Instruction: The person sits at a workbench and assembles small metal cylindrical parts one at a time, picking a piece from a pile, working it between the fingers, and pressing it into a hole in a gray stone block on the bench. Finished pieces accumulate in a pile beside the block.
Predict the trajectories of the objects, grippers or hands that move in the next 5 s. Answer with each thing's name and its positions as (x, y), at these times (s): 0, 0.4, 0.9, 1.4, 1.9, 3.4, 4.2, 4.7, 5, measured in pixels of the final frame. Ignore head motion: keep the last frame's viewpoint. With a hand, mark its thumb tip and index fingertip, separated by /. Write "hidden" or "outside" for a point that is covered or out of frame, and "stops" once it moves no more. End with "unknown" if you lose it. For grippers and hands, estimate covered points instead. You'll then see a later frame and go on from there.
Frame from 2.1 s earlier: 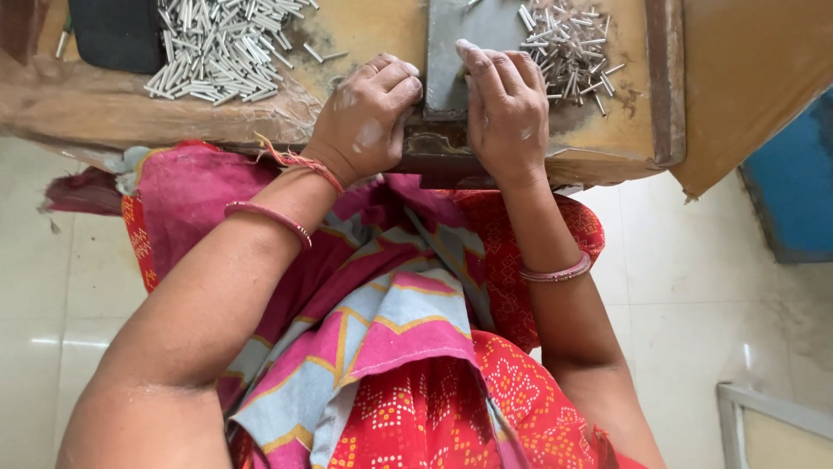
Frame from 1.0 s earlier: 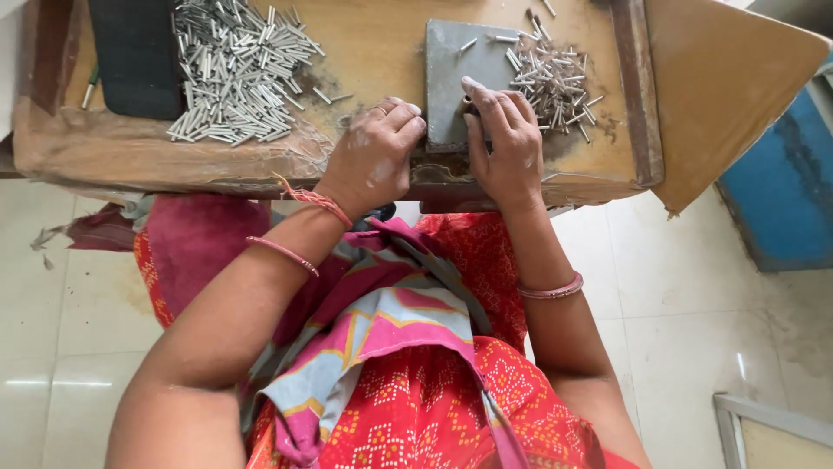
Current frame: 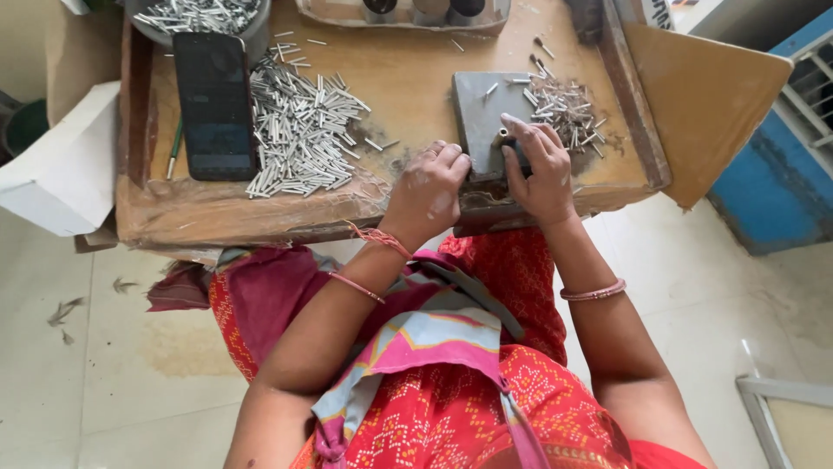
small silver ferrule: (374, 145) (374, 145) (374, 145) (374, 145) (374, 145) hidden hidden (481, 200) (489, 211)
left hand: (452, 188)/(463, 169) (467, 128)/(473, 116) (442, 171)/(449, 154) (450, 175)/(449, 167) (475, 159)/(468, 131) (398, 157)/(401, 142) (482, 209)/(491, 190) (480, 209)/(486, 197) (488, 214)/(479, 208)
right hand: (508, 148)/(505, 117) (489, 170)/(487, 162) (462, 173)/(460, 162) (470, 167)/(472, 158) (481, 215)/(481, 200) (491, 200)/(490, 194) (502, 201)/(495, 202) (508, 211)/(507, 202) (510, 208)/(510, 201)

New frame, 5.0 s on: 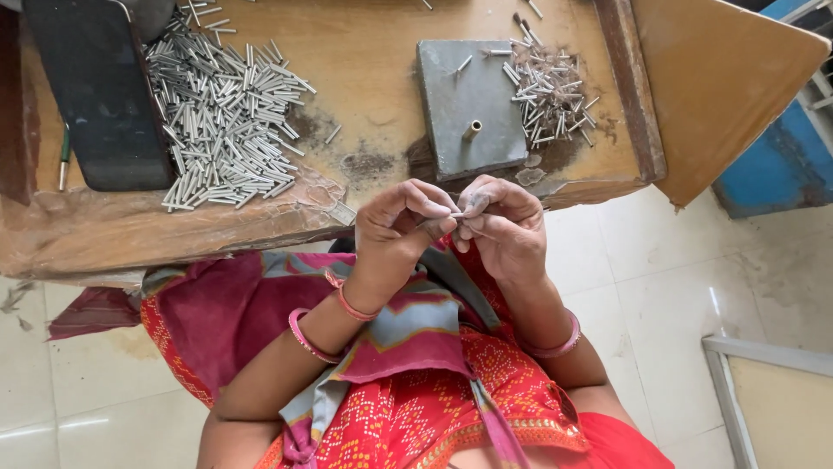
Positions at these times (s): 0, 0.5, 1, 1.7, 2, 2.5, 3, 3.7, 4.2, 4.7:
small silver ferrule: (456, 215) (450, 217) (447, 221) (447, 235) (447, 241) (442, 245) (459, 178) (483, 86) stops
left hand: (452, 223)/(440, 219) (446, 225)/(434, 221) (444, 228)/(434, 219) (445, 236)/(433, 236) (446, 242)/(436, 245) (448, 251)/(430, 247) (452, 254)/(431, 250) (438, 188)/(431, 160) (390, 122)/(410, 114) (405, 171)/(403, 151)
right hand: (478, 216)/(478, 209) (473, 219)/(476, 208) (464, 224)/(466, 211) (454, 235)/(465, 228) (453, 244)/(462, 237) (450, 251)/(461, 245) (461, 254)/(467, 244) (471, 142)/(472, 125) (428, 169)/(421, 154) (420, 163)/(419, 153)

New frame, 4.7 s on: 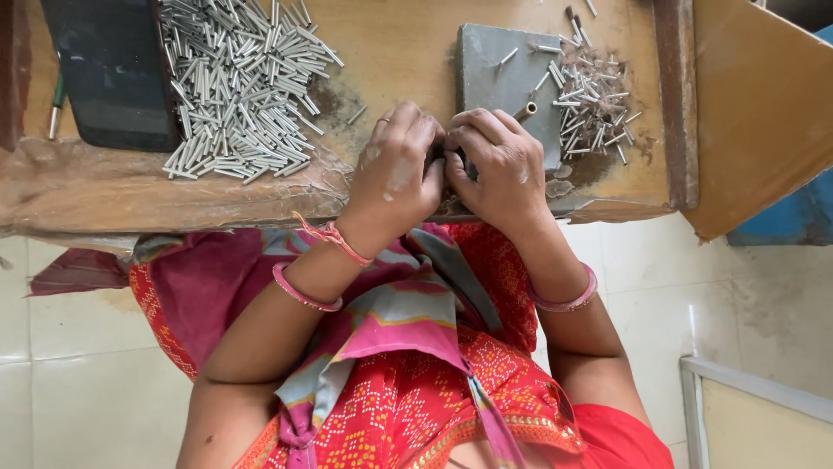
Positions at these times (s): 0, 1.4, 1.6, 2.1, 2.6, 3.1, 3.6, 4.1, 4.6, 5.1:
small silver ferrule: (357, 115) hidden hidden hidden hidden (468, 212) (467, 224) stops
left hand: (435, 159)/(437, 138) (410, 145)/(412, 124) (354, 112)/(346, 97) (444, 192)/(462, 177) (457, 220)/(465, 197) (459, 222)/(459, 216) (461, 233)/(453, 227) (457, 229)/(448, 224) (458, 235)/(449, 222) (463, 229)/(449, 222)
right hand: (452, 153)/(454, 142) (480, 187)/(478, 179) (478, 188)/(478, 184) (488, 185)/(482, 182) (482, 205)/(477, 197) (495, 225)/(498, 220) (486, 224)/(489, 222) (475, 222)/(478, 213) (476, 222)/(477, 210) (469, 223)/(482, 216)

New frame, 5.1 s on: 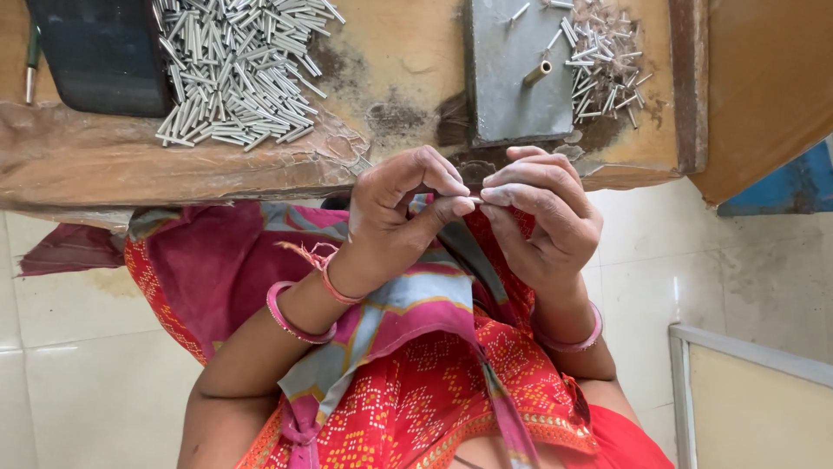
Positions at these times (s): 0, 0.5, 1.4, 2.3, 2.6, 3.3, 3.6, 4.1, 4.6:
small silver ferrule: (474, 199) (480, 209) hidden (572, 37) stops
left hand: (472, 205)/(457, 198) (471, 204)/(461, 209) (479, 231)/(458, 228) (442, 67)/(468, 63) (434, 123)/(452, 95) (456, 132)/(455, 108) (454, 121)/(460, 89) (470, 199)/(504, 181) (505, 178)/(496, 183)
right hand: (478, 199)/(493, 191) (484, 208)/(497, 207) (495, 241)/(499, 234) (466, 125)/(462, 105) (463, 128)/(462, 108) (482, 176)/(486, 165) (471, 189)/(474, 171) (493, 197)/(485, 185) (502, 186)/(518, 179)

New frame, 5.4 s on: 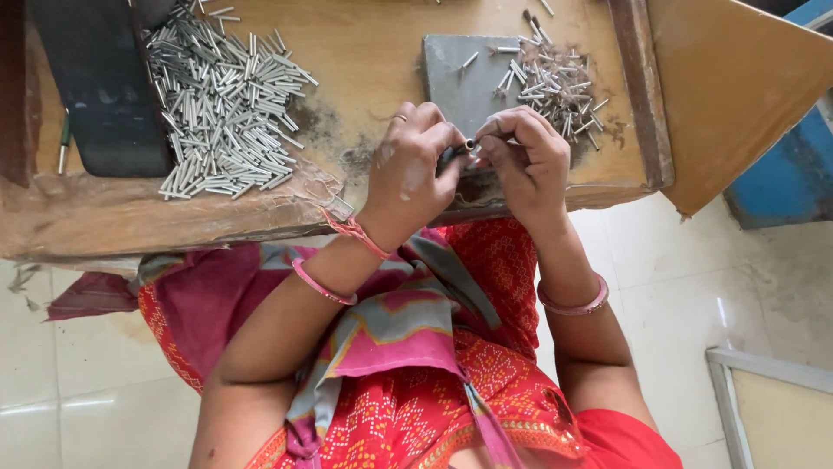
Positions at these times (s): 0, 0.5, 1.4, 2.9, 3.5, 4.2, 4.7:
hollow brass tube: (465, 147) (463, 144) (480, 162) (456, 146) stops
left hand: (465, 157)/(457, 145) (459, 156)/(456, 140) (479, 179)/(473, 148) (431, 192)/(439, 182) (439, 231)/(454, 207) (447, 227)/(439, 221) (445, 227)/(436, 220)
right hand: (486, 140)/(486, 135) (470, 152)/(469, 105) (504, 150)/(503, 148) (458, 196)/(457, 193) (467, 228)/(456, 204) (473, 218)/(472, 212) (459, 219)/(460, 213)

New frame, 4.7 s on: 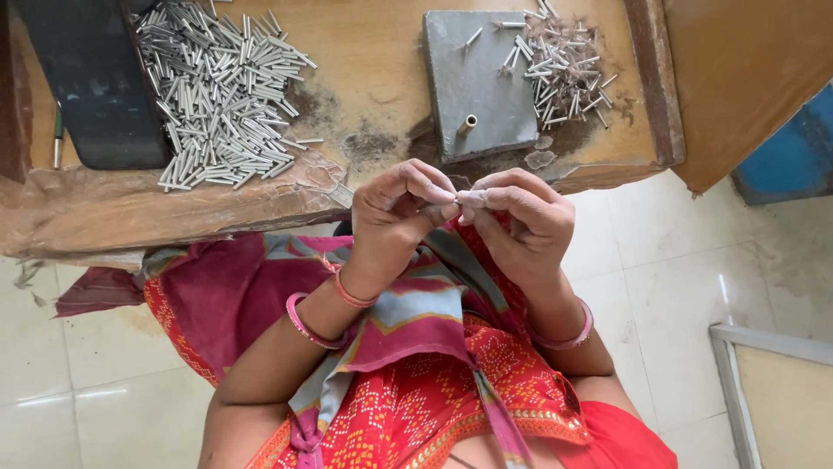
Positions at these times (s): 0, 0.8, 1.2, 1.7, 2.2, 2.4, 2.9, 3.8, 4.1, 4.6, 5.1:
small silver ferrule: (457, 197) (464, 220) (461, 211) (515, 91) stops
small silver ferrule: hidden hidden hidden hidden hidden hidden hidden hidden hidden (440, 221) (389, 183)
left hand: (453, 211)/(444, 204) (462, 221)/(452, 221) (460, 212)/(448, 214) (435, 181)/(436, 132) (406, 108)/(435, 102) (428, 112)/(431, 112) (412, 167)/(424, 141) (414, 197)/(445, 173) (439, 227)/(449, 214) (427, 221)/(433, 212) (376, 181)/(370, 179)
right hand: (468, 203)/(469, 196) (470, 219)/(481, 213) (466, 208)/(474, 207) (513, 107)/(528, 88) (474, 127)/(476, 108) (438, 168)/(435, 144) (439, 167)/(436, 151) (447, 205)/(448, 195) (466, 224)/(460, 217) (455, 218)/(459, 214) (432, 154)/(433, 139)

